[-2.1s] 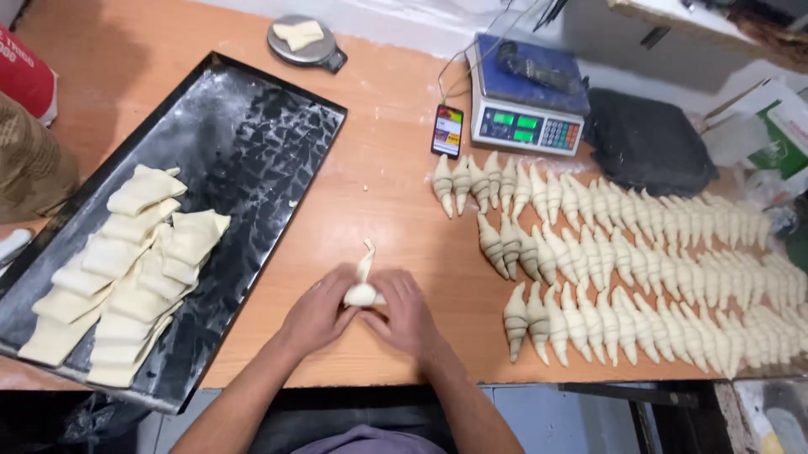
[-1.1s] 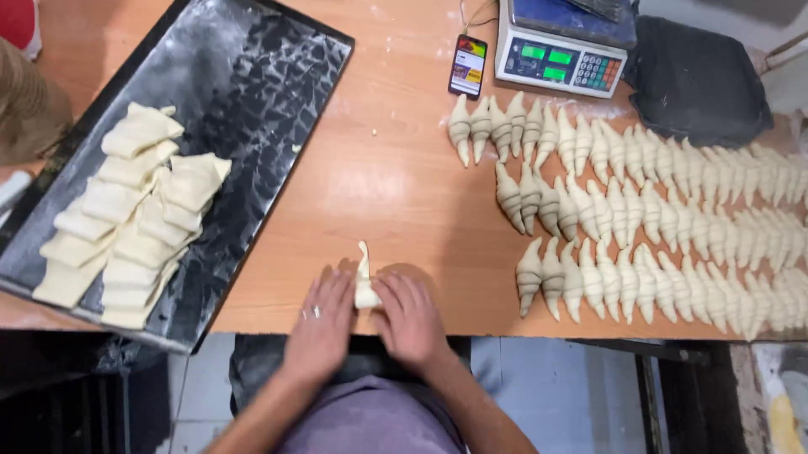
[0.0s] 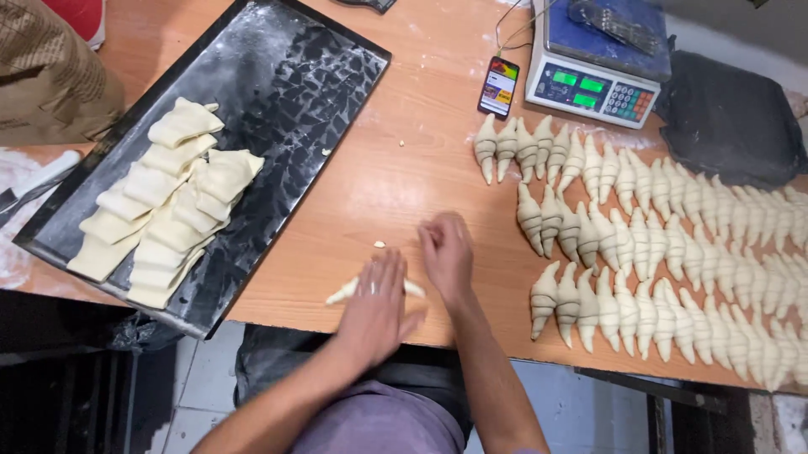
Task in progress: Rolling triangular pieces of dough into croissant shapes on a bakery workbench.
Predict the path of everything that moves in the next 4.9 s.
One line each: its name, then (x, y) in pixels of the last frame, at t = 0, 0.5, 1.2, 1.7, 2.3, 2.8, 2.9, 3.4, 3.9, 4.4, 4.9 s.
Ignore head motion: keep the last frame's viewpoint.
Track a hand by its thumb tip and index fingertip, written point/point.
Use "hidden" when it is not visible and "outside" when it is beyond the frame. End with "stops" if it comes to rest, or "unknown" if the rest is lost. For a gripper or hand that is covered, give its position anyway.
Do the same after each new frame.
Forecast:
pale croissant dough piece: (376, 289) (366, 270) (492, 189) (500, 209) stops
pale croissant dough piece: (231, 173) (231, 173) (231, 173) (231, 173) (215, 160) (324, 229) (332, 242) (369, 263) (378, 290) (383, 287) (373, 281)
left hand: (423, 311)/(397, 258) (397, 288)/(386, 238) (362, 248)/(374, 231) (393, 173)/(392, 174) (342, 191)/(342, 201) (253, 229)/(323, 216) (295, 240)/(334, 228) (344, 257)/(354, 257) (393, 278)/(398, 282) (352, 241)/(339, 231) (360, 276)/(366, 252)
right hand: (418, 229)/(430, 234) (462, 290)/(464, 283) (479, 205)/(504, 184) (348, 143)/(355, 109) (218, 160)/(227, 140) (352, 217)/(351, 192) (337, 258)/(327, 235) (452, 252)/(447, 247) (387, 305)/(380, 298) (443, 313)/(446, 323) (417, 322)/(441, 281)

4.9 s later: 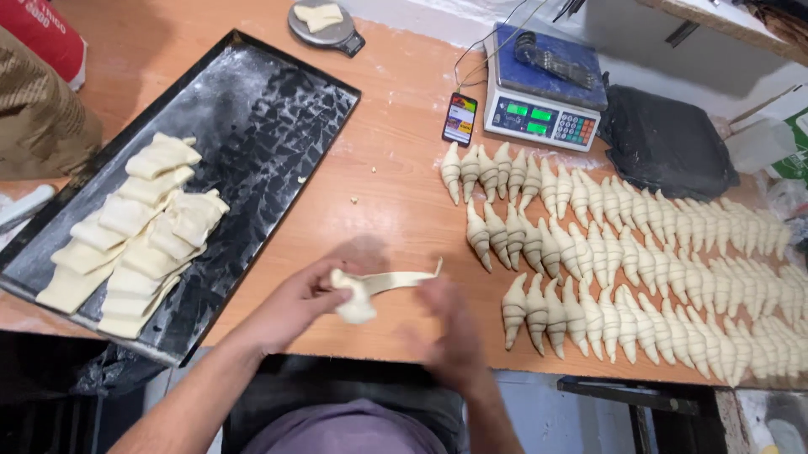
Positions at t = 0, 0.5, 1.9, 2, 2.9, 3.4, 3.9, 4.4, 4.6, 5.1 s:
pale croissant dough piece: (359, 295) (409, 318) (382, 256) (379, 271) (380, 293) (382, 263) (380, 283) (379, 295) (383, 299) (379, 292)
left hand: (346, 289)/(352, 268) (399, 319)/(409, 285) (373, 273)/(375, 235) (371, 281)/(376, 260) (369, 305)/(372, 289) (378, 284)/(375, 231) (372, 340)/(371, 296) (365, 304)/(371, 289) (358, 332)/(369, 297) (368, 305)/(373, 280)
right hand: (401, 330)/(422, 289) (435, 320)/(447, 277) (375, 272)/(396, 234) (378, 288)/(385, 267) (385, 306)/(389, 288) (374, 273)/(400, 231) (367, 335)/(384, 300) (386, 314)/(390, 293) (375, 341)/(385, 306) (384, 310)/(391, 284)

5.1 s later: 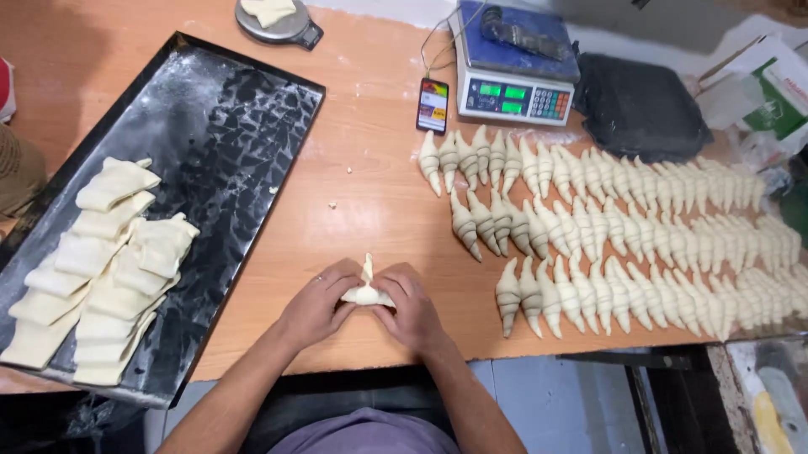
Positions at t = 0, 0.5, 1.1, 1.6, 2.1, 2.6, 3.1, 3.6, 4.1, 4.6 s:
pale croissant dough piece: (366, 294) (371, 286) (364, 324) (355, 262) (437, 285) (484, 279) (486, 288) stops
pale croissant dough piece: (164, 243) (164, 243) (164, 243) (164, 243) (164, 243) (164, 243) (187, 213) (278, 263) (325, 293) (357, 318)
left hand: (356, 307)/(359, 281) (368, 306)/(361, 250) (380, 364)/(379, 333) (409, 235)/(368, 202) (425, 302)/(411, 280) (292, 308)/(280, 298) (278, 297)/(267, 304) (187, 278)/(252, 242) (295, 296)/(316, 284) (356, 316)/(360, 305)
right hand: (373, 310)/(378, 282) (365, 303)/(384, 255) (368, 282)/(391, 267) (428, 338)/(434, 334) (432, 301)/(441, 279) (387, 249)/(410, 214) (167, 227)/(182, 202) (284, 248)/(280, 220) (341, 308)/(339, 297) (379, 333)/(362, 308)

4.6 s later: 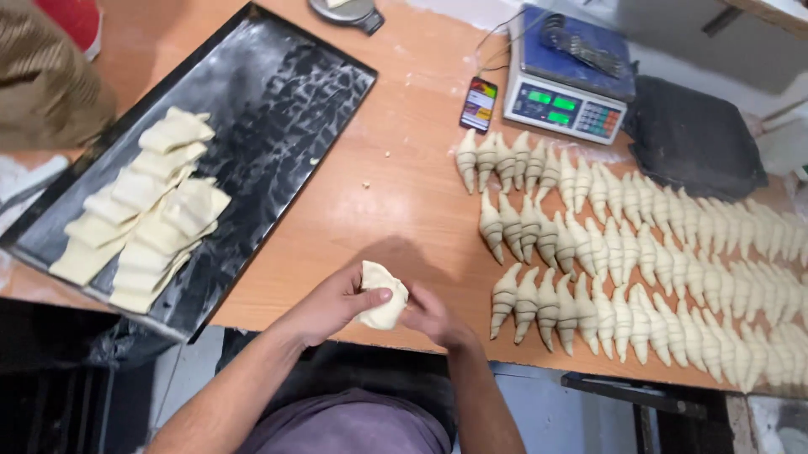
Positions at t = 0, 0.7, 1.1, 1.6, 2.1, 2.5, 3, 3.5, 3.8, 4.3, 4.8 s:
pale croissant dough piece: (383, 296) (372, 292) (350, 268) (428, 308) (447, 228) (394, 255) (403, 247) (394, 268) (399, 254) (387, 281) (392, 272)
left hand: (386, 288)/(391, 280) (352, 242)/(329, 249) (345, 241)/(344, 226) (421, 330)/(420, 295) (440, 225)/(461, 206) (380, 281)/(391, 268) (396, 262)/(402, 215) (386, 317)/(394, 278) (394, 265)/(394, 216) (379, 313)/(382, 270) (384, 278)/(387, 259)
right hand: (402, 312)/(389, 287) (440, 324)/(444, 333) (477, 282)/(500, 265) (448, 330)/(453, 302) (497, 229)/(494, 201) (413, 287)/(407, 276) (397, 254)/(429, 217) (387, 320)/(400, 285) (393, 258)/(420, 215) (386, 312)/(402, 273) (400, 288)/(406, 266)

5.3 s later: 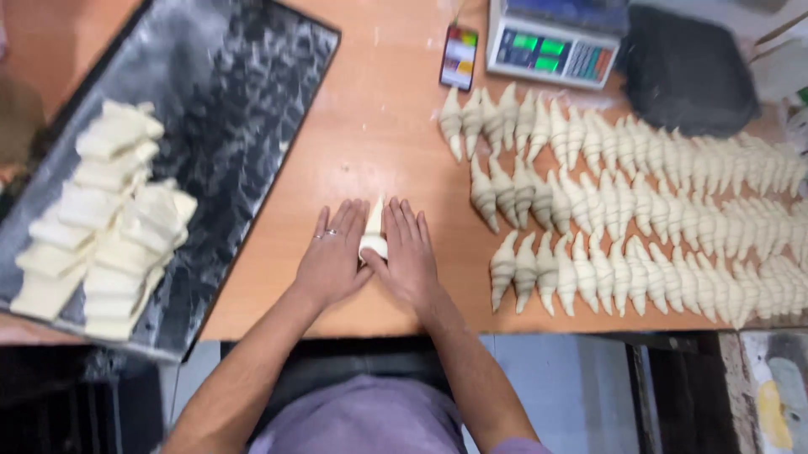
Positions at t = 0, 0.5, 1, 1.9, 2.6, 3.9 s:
pale croissant dough piece: (374, 246) (374, 287) (375, 269) (373, 294) (380, 249) (427, 128)
pale croissant dough piece: (158, 217) (158, 217) (158, 217) (158, 217) (158, 217) (179, 206)
left hand: (373, 263)/(360, 209) (362, 327)/(365, 288) (365, 279)/(368, 252) (362, 309)/(366, 282) (417, 214)/(386, 181) (330, 270)/(327, 262)
right hand: (362, 255)/(387, 208) (380, 314)/(390, 276) (380, 286)/(388, 257) (380, 314)/(379, 284) (441, 309)/(446, 311) (166, 228)/(141, 210)

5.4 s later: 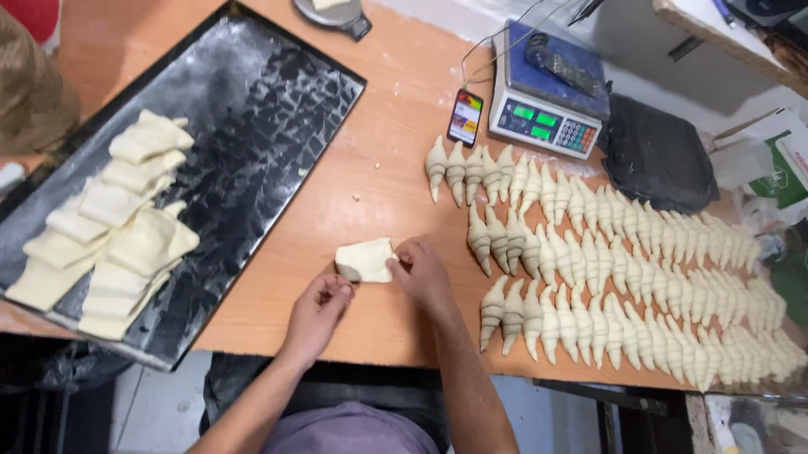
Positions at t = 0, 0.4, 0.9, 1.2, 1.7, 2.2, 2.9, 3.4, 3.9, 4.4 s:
pale croissant dough piece: (365, 261) (338, 271) (343, 296) (378, 298) (340, 274) (407, 322) (483, 306) (402, 279) (404, 261) (397, 276)
left hand: (344, 289)/(348, 287) (320, 265)/(338, 259) (318, 258)/(336, 260) (380, 279)/(382, 259) (285, 204)/(254, 226) (392, 330)/(408, 277) (484, 271)/(499, 247) (371, 313)/(386, 300) (392, 283)/(392, 232) (381, 348)/(385, 301)
right hand: (389, 261)/(399, 255) (342, 281)/(340, 269) (439, 268)/(444, 257) (363, 302)/(352, 299) (466, 324)/(461, 338) (384, 343)/(410, 298) (515, 272)/(516, 246) (417, 320)/(409, 308) (388, 283)/(414, 241) (378, 344)/(399, 299)

